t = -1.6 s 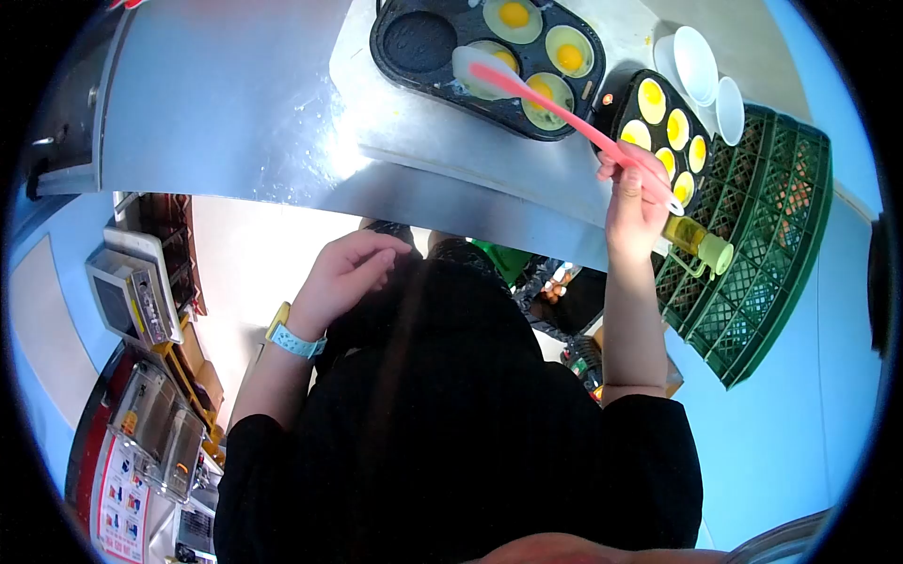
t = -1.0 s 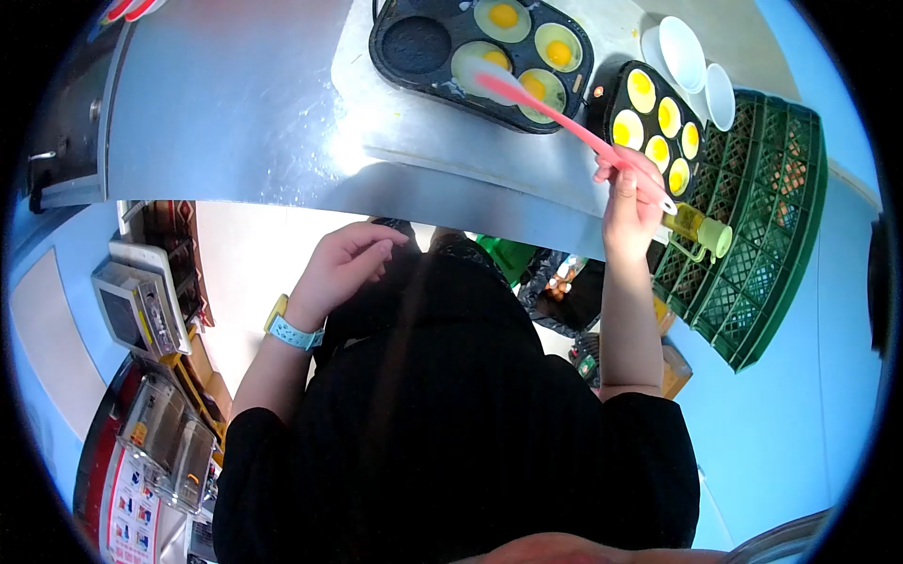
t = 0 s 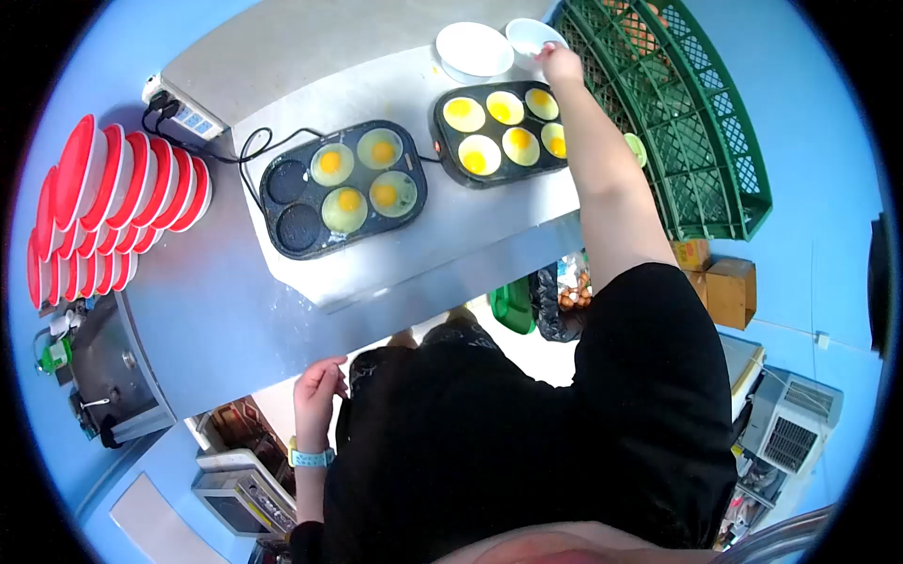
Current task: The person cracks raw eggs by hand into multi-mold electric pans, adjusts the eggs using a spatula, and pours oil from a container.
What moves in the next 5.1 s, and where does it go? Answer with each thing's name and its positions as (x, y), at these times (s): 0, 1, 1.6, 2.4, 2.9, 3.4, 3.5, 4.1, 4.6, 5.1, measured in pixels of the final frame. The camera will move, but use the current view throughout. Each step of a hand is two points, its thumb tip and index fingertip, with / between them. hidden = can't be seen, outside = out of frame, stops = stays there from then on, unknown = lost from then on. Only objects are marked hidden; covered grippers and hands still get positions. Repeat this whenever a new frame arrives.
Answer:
pink silicone spatula: (528, 54) (508, 40) stops
brown egg: hidden hidden hidden hidden (519, 220) (436, 288) (428, 279) (443, 269) (269, 243) (258, 179)
brown egg: hidden hidden hidden (651, 11) (484, 224) (277, 349) (274, 352) (265, 356) hidden hidden
left hand: (333, 368)/(343, 363) (478, 263)/(490, 257) (520, 250)/(527, 244) (513, 260)/(520, 248) (453, 226)/(472, 197) (271, 327)/(281, 330) (267, 329)/(277, 335) (259, 336)/(266, 339) (272, 261)/(272, 228) (249, 193)/(252, 170)
right hand: (543, 48)/(543, 47) (671, 46)/(665, 32) (628, 55)/(631, 54) (639, 22)/(635, 23) (502, 244)/(490, 200) (423, 289)/(440, 273) (417, 281)/(437, 264) (434, 268)/(449, 255) (264, 250)/(258, 260) (246, 197)/(255, 188)

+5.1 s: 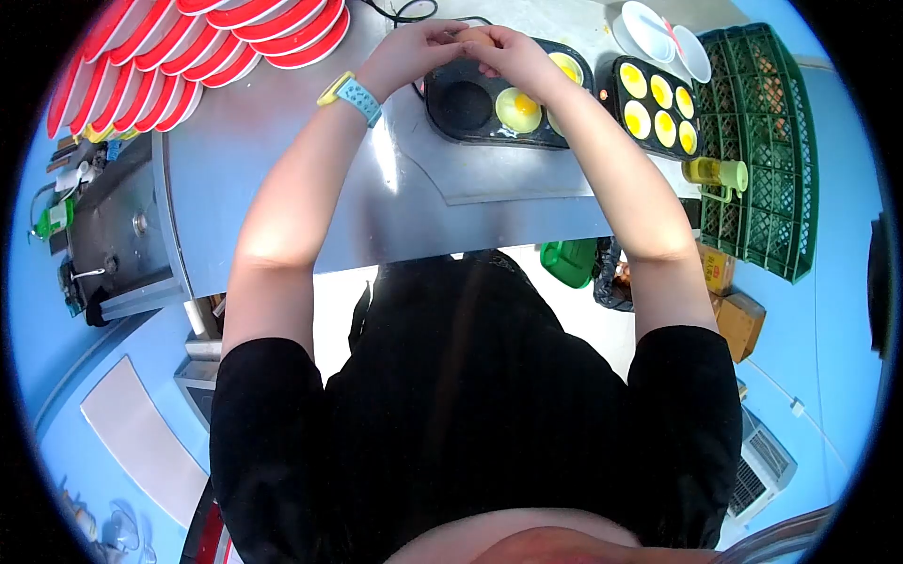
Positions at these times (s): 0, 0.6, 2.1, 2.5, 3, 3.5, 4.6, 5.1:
brown egg: hidden hidden (542, 216) (583, 208) (583, 201) (508, 131) (480, 81) (475, 82)
left hand: (464, 46)/(462, 27) (469, 36)/(474, 20) (540, 193)/(543, 181) (499, 189)/(510, 184) (419, 196)/(434, 189) (496, 143)/(506, 108) (470, 92)/(474, 68) (466, 89)/(475, 66)
right hand: (462, 48)/(461, 45) (472, 39)/(467, 32) (606, 242)/(610, 221) (573, 205)/(587, 197) (570, 198)/(589, 184) (502, 137)/(489, 127) (474, 94)/(472, 76) (479, 101)/(472, 69)

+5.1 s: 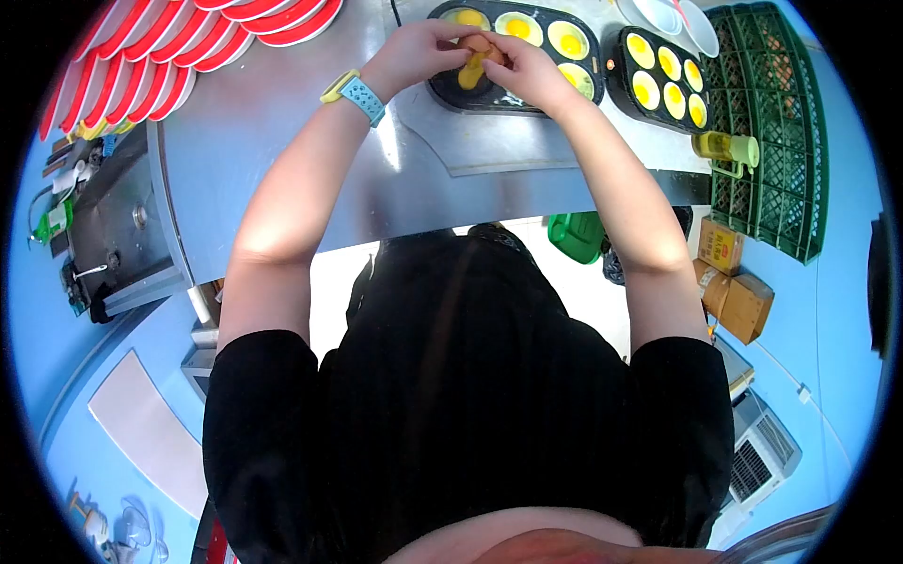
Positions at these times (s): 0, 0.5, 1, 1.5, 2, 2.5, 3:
brown egg: (477, 47) (515, 3) (568, 25) (693, 271) hidden hidden hidden
oil bottle with green lid: (727, 148) (727, 148) (727, 148) (727, 148) (727, 148) (731, 158) (735, 32)
left hand: (468, 54)/(476, 31) (495, 3)/outside (555, 38)/outside (536, 197)/(554, 193) (614, 204)/(623, 197) (582, 219)/(592, 209) (540, 217)/(551, 206)
right hand: (482, 66)/(474, 35) (507, 24)/outside (583, 34)/(562, 19) (686, 267)/(703, 275) (735, 168)/(739, 175) (742, 177)/(738, 178) (763, 64)/(753, 58)

